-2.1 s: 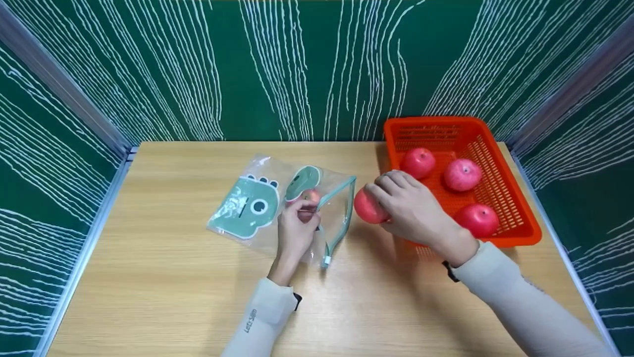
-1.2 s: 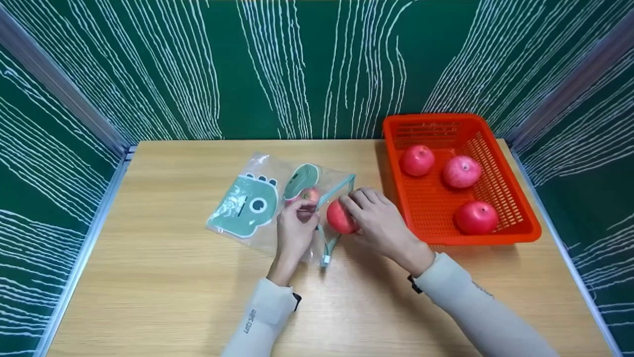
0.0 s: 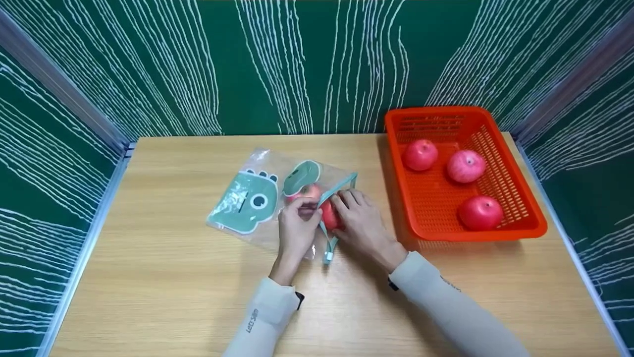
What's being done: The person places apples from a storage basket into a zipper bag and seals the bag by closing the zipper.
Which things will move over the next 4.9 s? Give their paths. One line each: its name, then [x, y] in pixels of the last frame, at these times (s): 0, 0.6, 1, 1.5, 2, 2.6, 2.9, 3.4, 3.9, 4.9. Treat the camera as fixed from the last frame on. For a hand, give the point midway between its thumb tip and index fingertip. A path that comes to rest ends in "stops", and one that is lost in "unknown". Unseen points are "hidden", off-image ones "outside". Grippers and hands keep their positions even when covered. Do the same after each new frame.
right hand: [343, 211] [336, 206] [332, 205] [349, 209] [393, 196] [440, 185] [454, 182] [472, 182] [479, 194] [489, 209]

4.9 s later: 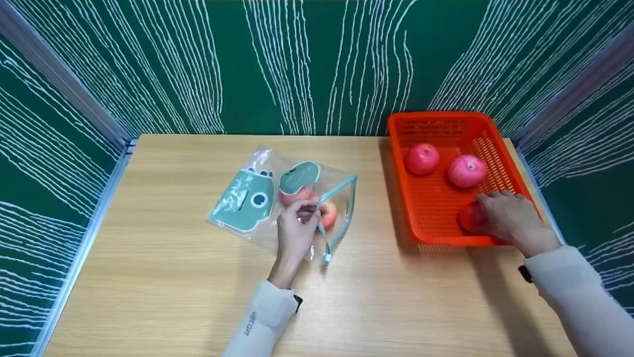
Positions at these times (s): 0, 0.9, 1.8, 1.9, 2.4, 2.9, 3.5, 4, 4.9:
red apple: [477, 217] [475, 217] [475, 219] [474, 218] [466, 210] [459, 202] [450, 195] [438, 192] [423, 189]
right hand: [489, 215] [488, 214] [484, 214] [485, 214] [479, 207] [473, 203] [464, 196] [454, 195] [440, 192]

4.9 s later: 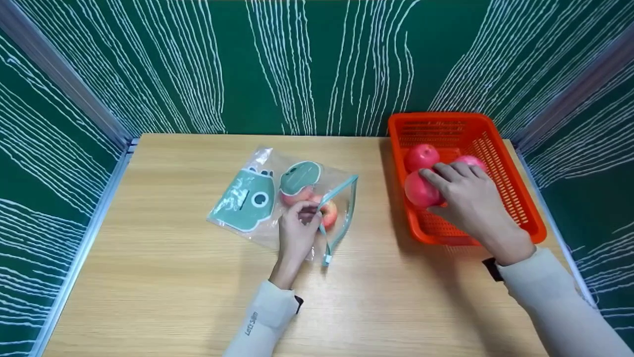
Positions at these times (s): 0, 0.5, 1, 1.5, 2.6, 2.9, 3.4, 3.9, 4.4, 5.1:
red apple: [423, 188] [407, 190] [388, 198] [374, 203] [358, 204] [355, 205] [345, 207] [338, 209] [334, 209] [327, 204]
right hand: [440, 192] [423, 193] [401, 200] [386, 206] [370, 205] [368, 205] [359, 205] [351, 208] [344, 208] [340, 201]

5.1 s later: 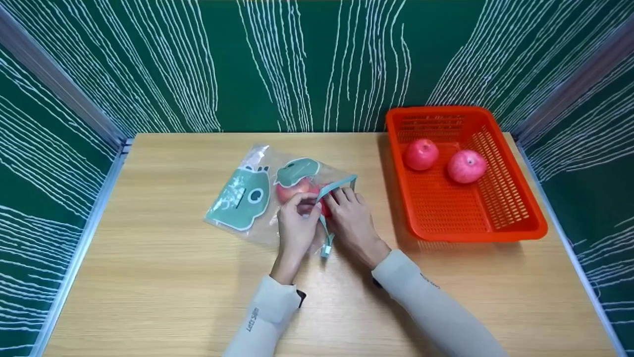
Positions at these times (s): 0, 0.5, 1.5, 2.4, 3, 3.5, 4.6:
right hand: [338, 199] [337, 194] [353, 207] [412, 187] [451, 181] [475, 173] [481, 165]

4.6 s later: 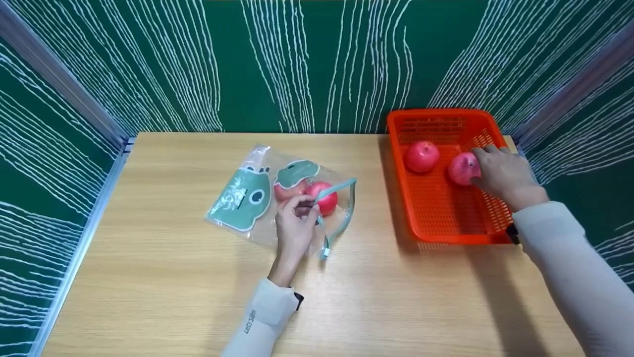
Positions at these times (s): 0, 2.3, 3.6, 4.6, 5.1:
pink streaked apple: [466, 169] [463, 171] [448, 162] [423, 167] [404, 175]
right hand: [482, 168] [470, 169] [461, 161] [438, 167] [419, 177]

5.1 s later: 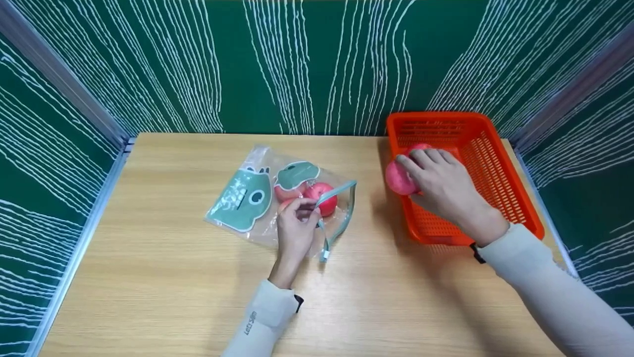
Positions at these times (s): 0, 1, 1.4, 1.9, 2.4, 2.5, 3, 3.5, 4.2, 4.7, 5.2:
pink streaked apple: [403, 177] [365, 210] [356, 217] [346, 221] [341, 222] [340, 223] [336, 224] [334, 225] [328, 225] [320, 227] [316, 226]
right hand: [418, 179] [377, 213] [368, 220] [358, 224] [354, 224] [352, 224] [345, 224] [346, 226] [340, 220] [334, 215] [331, 217]

